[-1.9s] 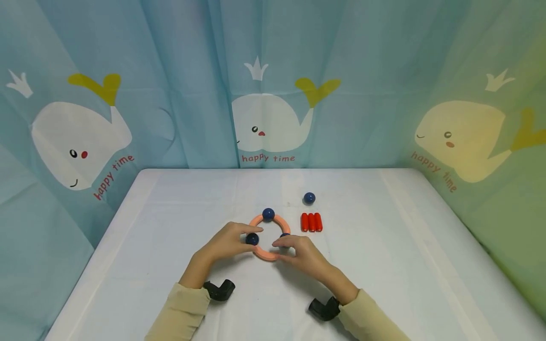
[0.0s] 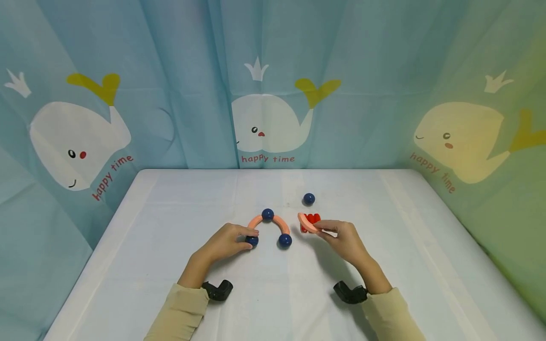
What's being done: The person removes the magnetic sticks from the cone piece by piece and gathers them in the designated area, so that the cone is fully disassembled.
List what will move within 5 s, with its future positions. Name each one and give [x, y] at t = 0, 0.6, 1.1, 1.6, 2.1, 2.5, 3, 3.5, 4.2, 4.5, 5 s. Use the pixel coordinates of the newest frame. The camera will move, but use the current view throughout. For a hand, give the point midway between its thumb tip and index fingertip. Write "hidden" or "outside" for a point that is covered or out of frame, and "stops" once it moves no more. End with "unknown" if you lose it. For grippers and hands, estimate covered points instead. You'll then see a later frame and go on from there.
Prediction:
curved pink magnetic stick: [307, 225] [327, 221] [331, 224] [328, 223] stops
curved pink magnetic stick: [254, 222] [254, 222] [254, 222] [254, 222] [254, 222] [253, 222] [253, 224] [253, 226] [254, 235] [257, 244] [257, 244]
dark blue magnetic ball: [252, 241] hidden hidden [252, 240] [252, 241] [252, 242] [254, 246] [259, 247] [272, 254] stops
dark blue magnetic ball: [268, 215] [268, 215] [268, 215] [268, 215] [268, 215] [266, 216] [264, 217] [261, 217] [256, 225] stops
dark blue magnetic ball: [285, 241] [285, 241] [285, 241] [285, 241] [285, 241] [285, 240] [287, 238] [288, 233] [288, 228] stops
right hand: [326, 231] [345, 225] [348, 228] [344, 230] [340, 230] [342, 225] [336, 224] [316, 234] [291, 249] [284, 252] [280, 255]

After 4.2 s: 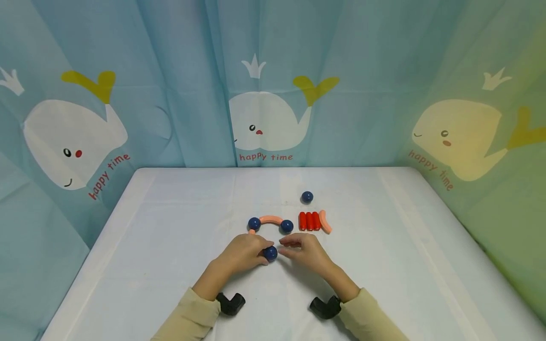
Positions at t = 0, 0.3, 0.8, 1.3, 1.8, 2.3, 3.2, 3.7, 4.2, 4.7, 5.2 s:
curved pink magnetic stick: [253, 234] [255, 242] [256, 243] [254, 242] [254, 241] [254, 241] [254, 241] [254, 241] [260, 249] [260, 248] [255, 245]
dark blue magnetic ball: [270, 253] [270, 253] [271, 253] [288, 236] [316, 210] [323, 199] [319, 198] stops
left hand: [280, 255] [273, 254] [274, 253] [271, 255] [272, 254] [272, 254] [272, 254] [270, 253] [273, 252] [274, 241] [264, 228]
right hand: [290, 247] [283, 250] [278, 253] [296, 237] [324, 210] [332, 198] [328, 196] [335, 196] [322, 209] [298, 225] [279, 239]

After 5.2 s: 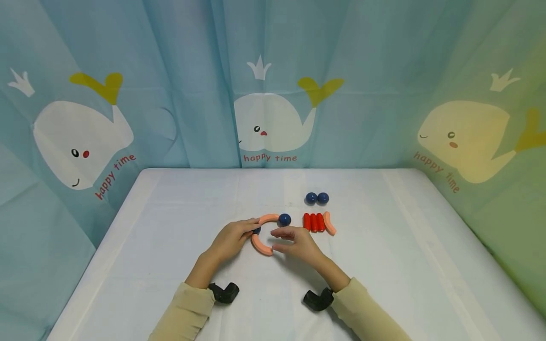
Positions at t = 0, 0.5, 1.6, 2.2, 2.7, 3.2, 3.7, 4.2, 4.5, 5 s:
curved pink magnetic stick: [259, 246] [264, 246] [271, 245] [295, 238] [313, 225] [337, 222] [342, 224] [336, 223] stops
right hand: [283, 240] [282, 244] [286, 248] [309, 241] [330, 229] [351, 223] [355, 226] [349, 224] [348, 224] [341, 220]

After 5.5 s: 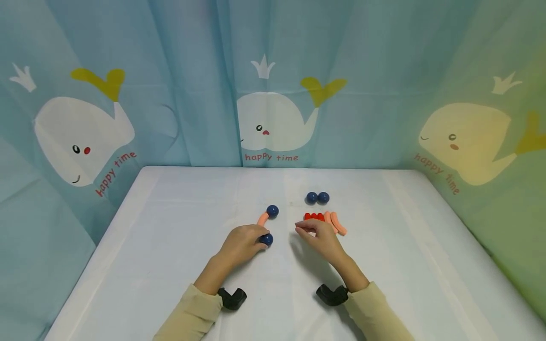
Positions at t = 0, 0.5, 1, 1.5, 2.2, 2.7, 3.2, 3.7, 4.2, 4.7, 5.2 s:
curved pink magnetic stick: [263, 219] [263, 221] [261, 228] [260, 230] [261, 233] [261, 233] [261, 234] [262, 233] [264, 237] [274, 250] [268, 245]
dark blue magnetic ball: [266, 240] [267, 242] [275, 247] [284, 240] [332, 207] [338, 198] [336, 198] stops
dark blue magnetic ball: [272, 211] [271, 213] [263, 219] [263, 220] [262, 219] [263, 219] [263, 220] [263, 219] [263, 223] stops
left hand: [278, 239] [275, 239] [280, 246] [281, 249] [281, 250] [280, 251] [280, 250] [279, 251] [284, 253] [287, 244] [275, 221]
right hand: [307, 228] [290, 235] [282, 244] [290, 241] [339, 207] [346, 197] [344, 197] [346, 196] [313, 224] [296, 240] [282, 249]

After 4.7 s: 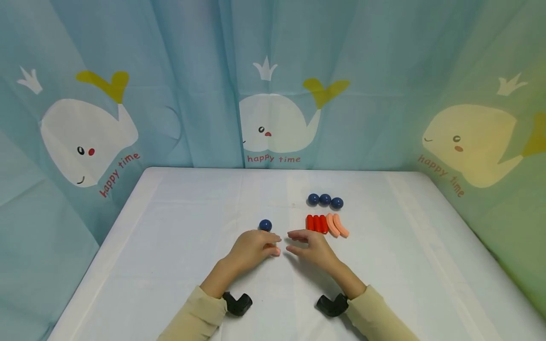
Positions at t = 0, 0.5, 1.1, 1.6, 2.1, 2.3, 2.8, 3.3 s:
curved pink magnetic stick: [276, 252] [269, 246] [272, 244] [302, 235] [335, 221] [345, 221] stops
dark blue magnetic ball: [265, 225] [265, 226] [268, 224] [281, 218] [289, 207] [292, 204] [296, 200] [299, 199]
left hand: [289, 246] [277, 223] [280, 221] [294, 214] [302, 205] [305, 203] [308, 198] [312, 197]
right hand: [298, 241] [284, 251] [289, 250] [320, 242] [351, 227] [360, 225] [366, 230] [362, 230]

